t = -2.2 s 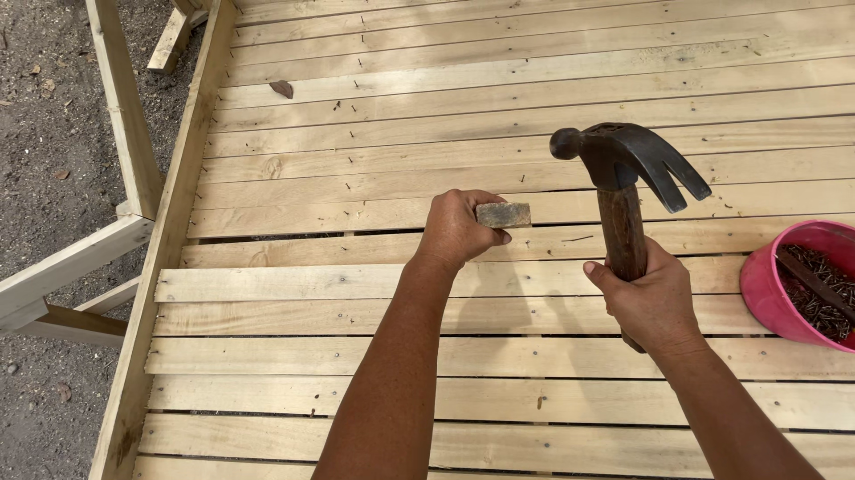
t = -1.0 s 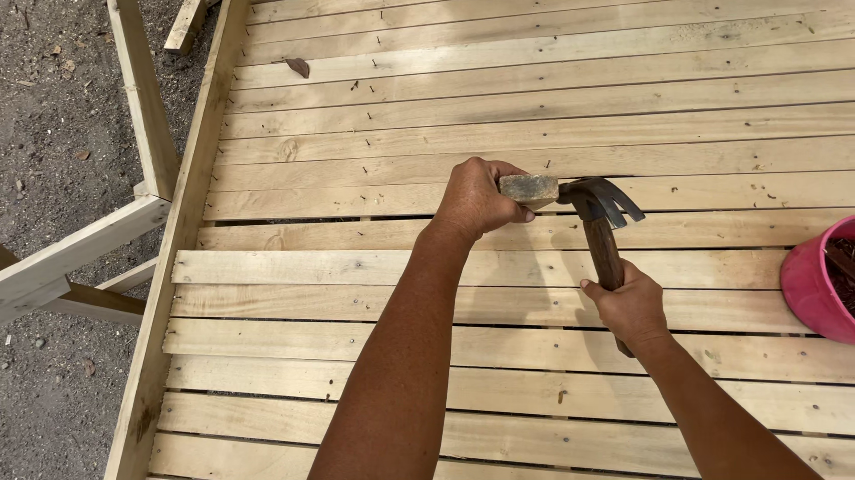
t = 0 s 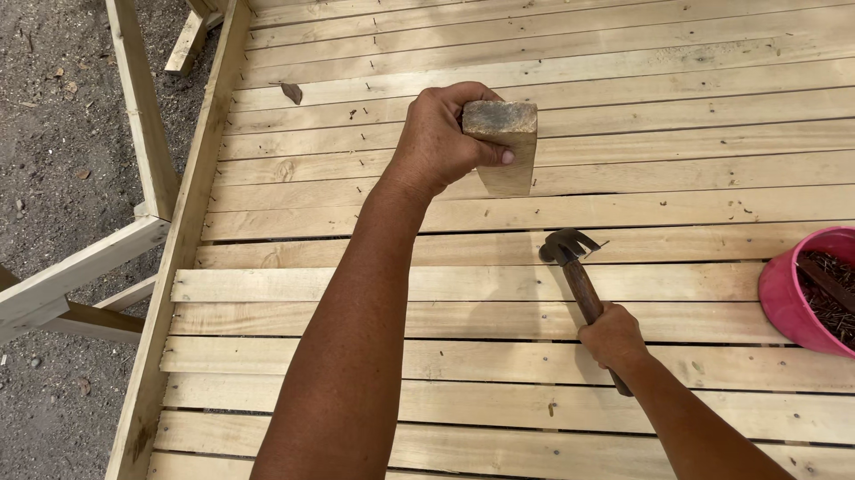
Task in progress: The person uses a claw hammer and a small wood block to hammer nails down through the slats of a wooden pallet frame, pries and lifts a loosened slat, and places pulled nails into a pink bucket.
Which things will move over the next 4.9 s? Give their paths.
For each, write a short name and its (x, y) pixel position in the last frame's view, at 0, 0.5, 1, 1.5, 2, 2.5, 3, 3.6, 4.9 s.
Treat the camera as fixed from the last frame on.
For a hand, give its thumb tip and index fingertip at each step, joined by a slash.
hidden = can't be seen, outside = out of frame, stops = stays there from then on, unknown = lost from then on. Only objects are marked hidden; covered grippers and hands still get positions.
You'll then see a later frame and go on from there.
claw hammer with wooden handle: (581, 288) (584, 288) (584, 290) (587, 283) (622, 142) (578, 189) (643, 182) (635, 178) (576, 243)
small wood block: (504, 140) (487, 172) (494, 166) (471, 165) (494, 161) (502, 166) (496, 164) (507, 163) (517, 164)
left hand: (506, 163)/(499, 127) (497, 193)/(489, 158) (506, 185)/(498, 151) (481, 181)/(472, 146) (507, 178)/(496, 147) (515, 184)/(505, 153) (505, 186)/(499, 150) (515, 188)/(506, 152) (521, 193)/(514, 154)
right hand: (587, 331)/(589, 324) (590, 334)/(592, 322) (592, 332)/(593, 325) (578, 325)/(590, 318) (574, 213)/(600, 219) (569, 253)/(585, 246) (596, 226)/(618, 234) (590, 228)/(610, 234) (584, 284)/(585, 279)

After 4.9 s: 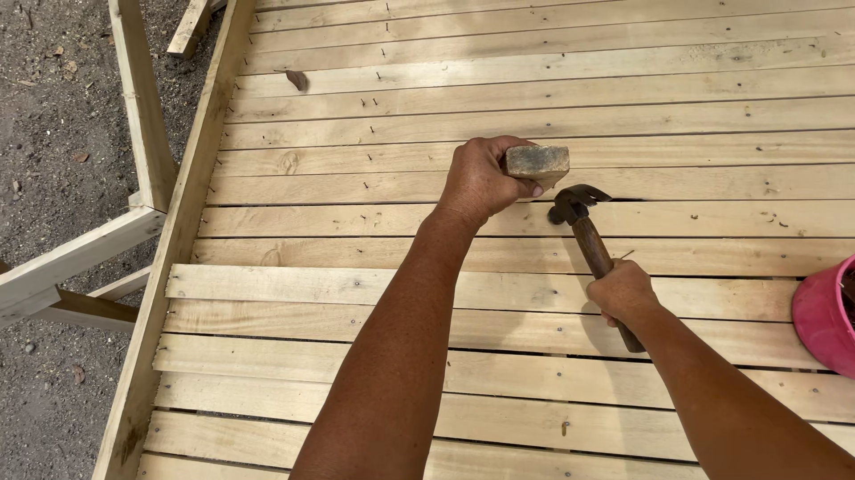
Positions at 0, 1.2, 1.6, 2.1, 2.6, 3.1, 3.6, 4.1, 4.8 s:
claw hammer with wooden handle: (592, 249) (594, 261) (596, 258) (596, 258) (632, 124) (587, 151) (632, 142) (671, 158) (592, 229)
small wood block: (537, 165) (513, 146) (512, 135) (505, 133) (500, 132) (514, 132) (518, 129) stops
left hand: (541, 196)/(534, 154) (526, 168)/(519, 131) (525, 161)/(518, 123) (515, 155)/(507, 118) (512, 150)/(504, 117) (523, 152)/(517, 117) (527, 148)/(519, 112) (526, 149)/(519, 114) (532, 144)/(522, 106)
right hand: (599, 293)/(600, 287) (602, 301)/(600, 297) (604, 303)/(603, 296) (600, 304)/(603, 295) (578, 197)/(602, 202) (579, 219)/(594, 212) (590, 205)/(615, 208) (625, 213)/(645, 216) (584, 254)/(596, 239)

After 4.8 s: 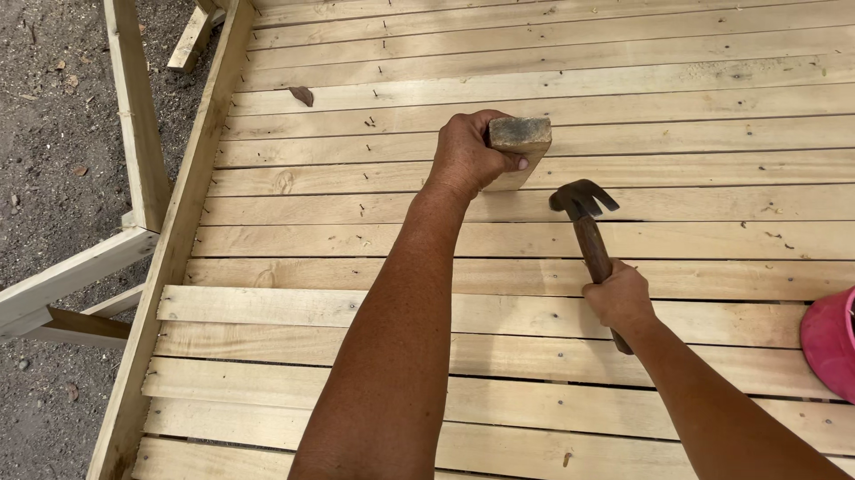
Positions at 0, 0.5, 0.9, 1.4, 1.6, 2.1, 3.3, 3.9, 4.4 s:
claw hammer with wooden handle: (592, 248) (587, 244) (596, 229) (640, 312) (643, 336) (642, 358) (852, 365) (849, 369) (828, 358)
small wood block: (518, 144) (522, 148) (521, 151) (518, 175) (615, 230) (650, 236) (774, 212) (821, 210) (835, 196)
left hand: (529, 165)/(518, 126) (530, 171)/(521, 134) (529, 175)/(522, 137) (528, 197)/(523, 166) (607, 251)/(617, 213) (666, 268)/(653, 224) (788, 244)/(775, 204) (834, 237)/(813, 198) (848, 222)/(828, 180)
right hand: (584, 273)/(596, 258) (592, 286)/(597, 279) (595, 254)/(601, 252) (638, 353)/(639, 349) (641, 379)/(643, 372) (645, 402)/(643, 393) (836, 406)/(835, 404) (845, 416)/(842, 411) (838, 402)/(837, 393)

